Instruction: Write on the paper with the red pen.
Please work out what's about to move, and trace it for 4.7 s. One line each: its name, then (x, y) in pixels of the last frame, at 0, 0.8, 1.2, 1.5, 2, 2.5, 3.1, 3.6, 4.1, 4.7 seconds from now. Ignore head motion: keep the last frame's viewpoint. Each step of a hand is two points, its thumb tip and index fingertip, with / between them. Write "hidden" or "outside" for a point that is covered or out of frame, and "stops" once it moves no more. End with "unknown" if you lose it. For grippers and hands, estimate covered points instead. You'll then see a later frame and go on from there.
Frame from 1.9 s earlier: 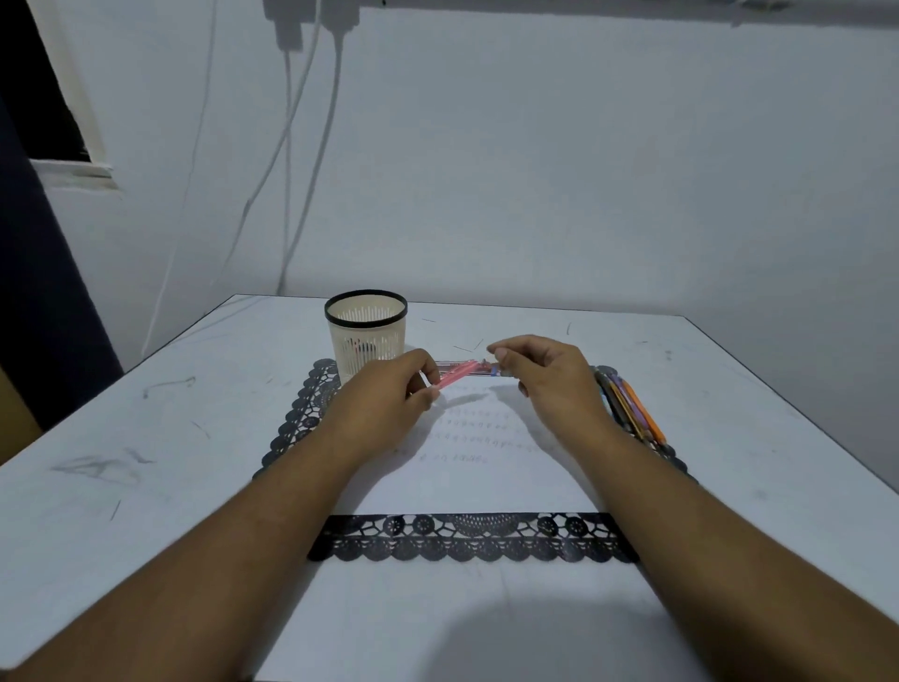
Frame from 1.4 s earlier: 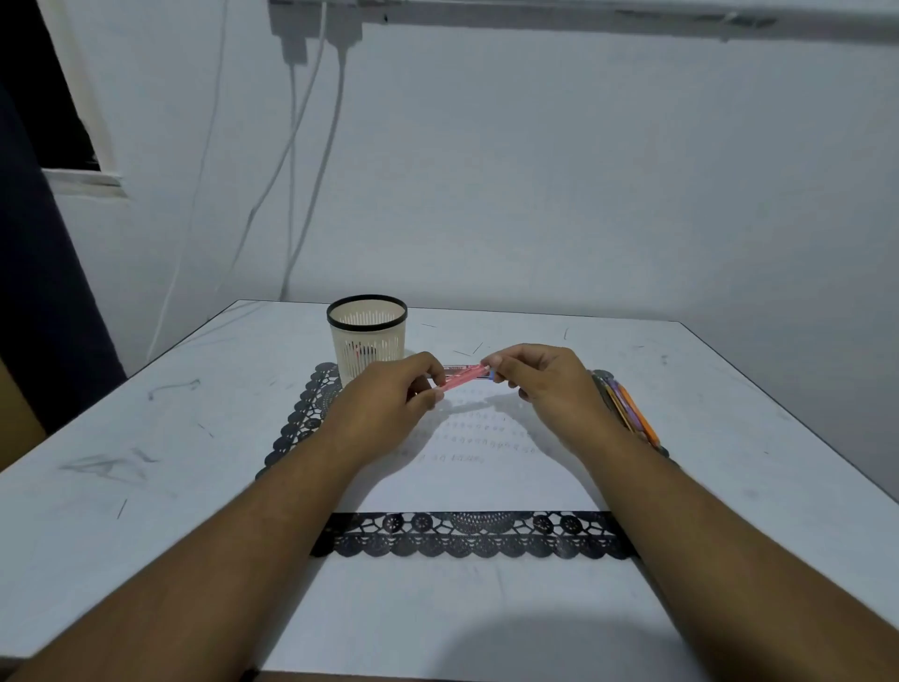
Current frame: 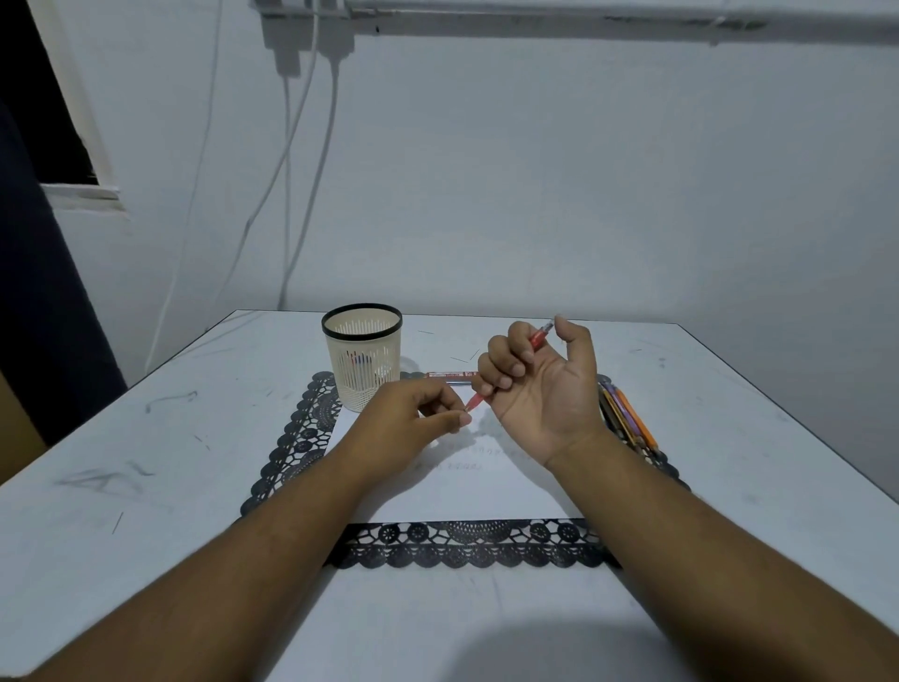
right hand: (546, 319)/(530, 362) (539, 326)/(531, 366) (539, 326)/(533, 366) (533, 316)/(510, 344) (542, 329)/(540, 360) (539, 326)/(535, 362) (536, 322)/(529, 356) (539, 324)/(537, 360) stops

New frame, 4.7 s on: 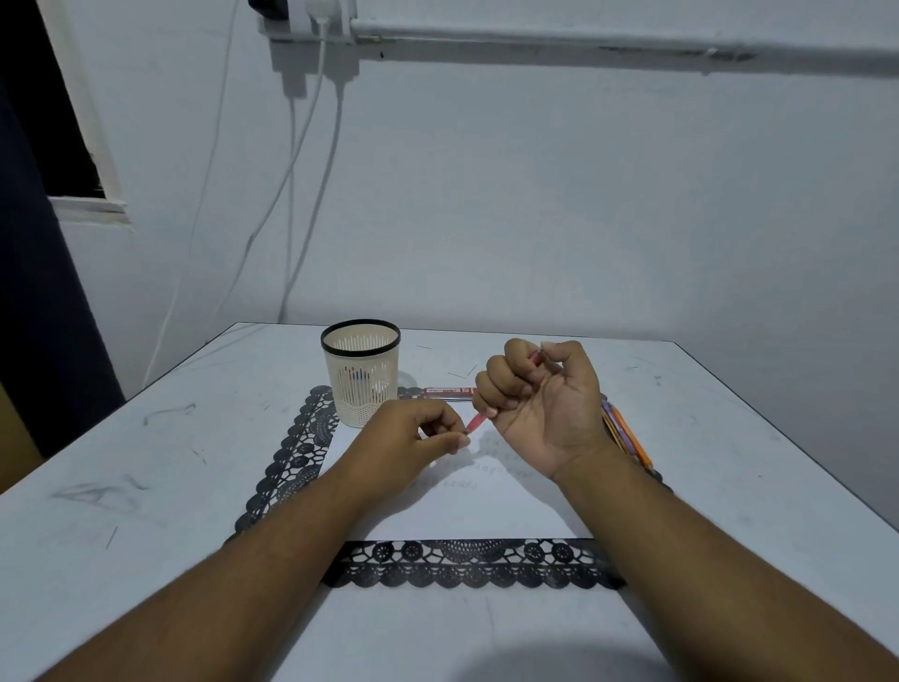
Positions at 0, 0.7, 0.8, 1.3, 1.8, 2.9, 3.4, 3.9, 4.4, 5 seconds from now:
right hand: (533, 348)/(536, 381) (533, 344)/(530, 375) (530, 348)/(533, 377) (532, 345)/(534, 377) (528, 340)/(516, 363) (527, 350)/(527, 377) (522, 341)/(514, 368) (523, 349)/(529, 379) (531, 348)/(535, 378) (542, 347)/(551, 373)

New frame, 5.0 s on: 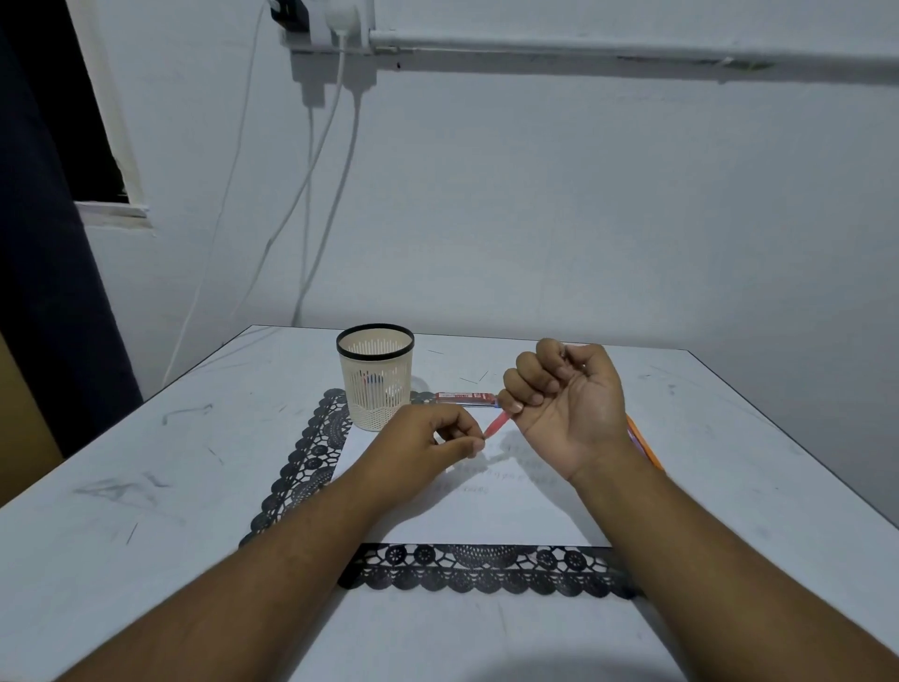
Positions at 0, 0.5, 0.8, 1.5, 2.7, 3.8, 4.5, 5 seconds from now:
right hand: (557, 353)/(566, 379) (554, 351)/(559, 381) (553, 352)/(559, 382) (540, 340)/(529, 360) (548, 349)/(545, 375) stops

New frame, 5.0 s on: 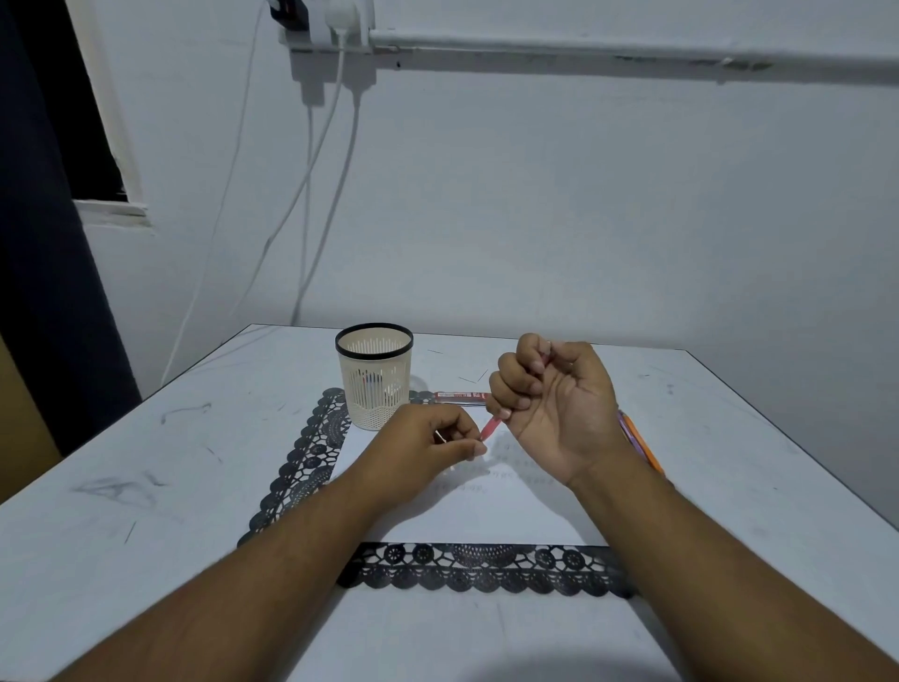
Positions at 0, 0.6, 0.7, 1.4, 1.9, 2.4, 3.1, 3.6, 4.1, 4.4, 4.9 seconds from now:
right hand: (543, 349)/(540, 375) (544, 339)/(529, 366) (549, 341)/(537, 371) (545, 350)/(546, 378) (547, 350)/(547, 381) (546, 350)/(548, 381) (543, 342)/(538, 369) (557, 336)/(546, 370) (554, 349)/(557, 377) stops

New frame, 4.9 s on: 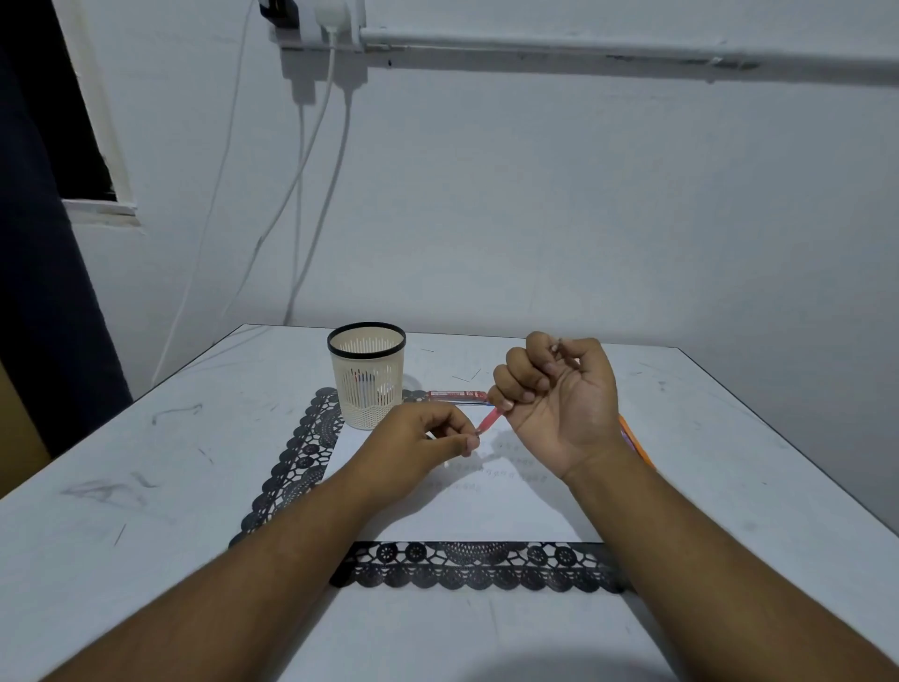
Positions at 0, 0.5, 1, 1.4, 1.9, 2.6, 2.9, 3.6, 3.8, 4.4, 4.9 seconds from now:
red pen: (520, 387) (521, 382) (497, 392) (461, 404) (388, 386) (385, 391) (388, 388) stops
left hand: (472, 441)/(471, 445) (474, 441)/(471, 441) (489, 440)/(482, 439) (468, 388)/(484, 382) (365, 341)/(372, 387) (353, 339)/(359, 383) (355, 340)/(361, 383) (359, 337)/(365, 381) (363, 337)/(370, 381) stops
right hand: (549, 347)/(554, 374) (556, 341)/(558, 371) (508, 353)/(508, 370) (467, 375)/(444, 365) (438, 445)/(422, 436) (436, 455)/(419, 453) (430, 448)/(417, 449) (435, 449)/(422, 447) stops

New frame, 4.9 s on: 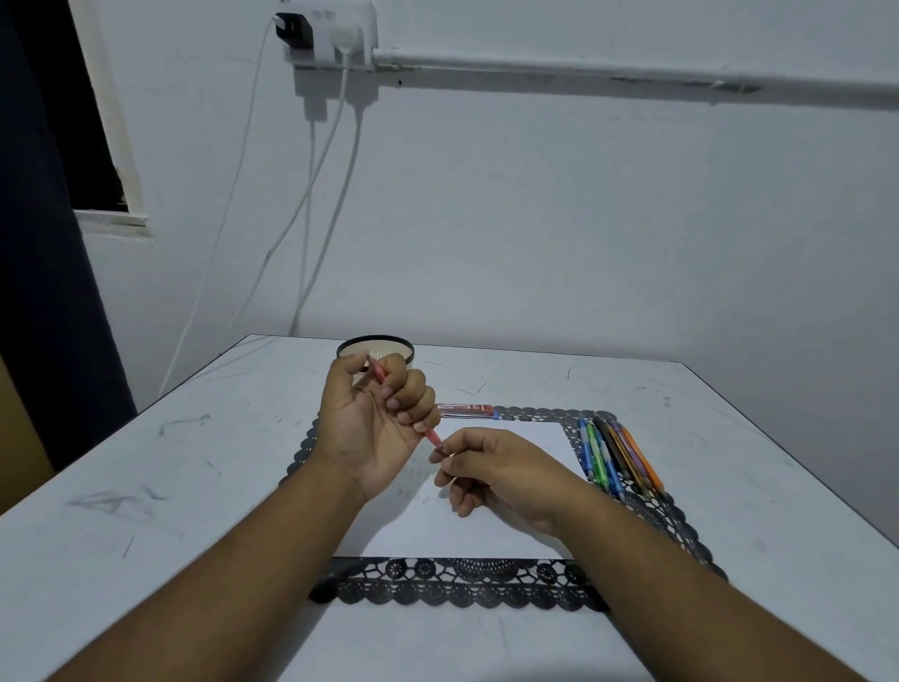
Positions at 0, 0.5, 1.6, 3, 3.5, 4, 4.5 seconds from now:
red pen: (403, 402) (401, 404) (396, 400) (390, 401) (444, 406) (526, 393) (558, 394)
left hand: (379, 355)/(383, 398) (374, 357)/(379, 398) (359, 352)/(372, 396) (349, 356)/(359, 397) (445, 370)/(469, 388) (483, 438)/(493, 425) (478, 425)/(498, 413)
right hand: (446, 469)/(433, 466) (443, 465)/(438, 469) (453, 464)/(452, 472) (455, 462)/(452, 468) (458, 400)/(456, 367) (548, 353)/(549, 356) (599, 366)/(603, 380)

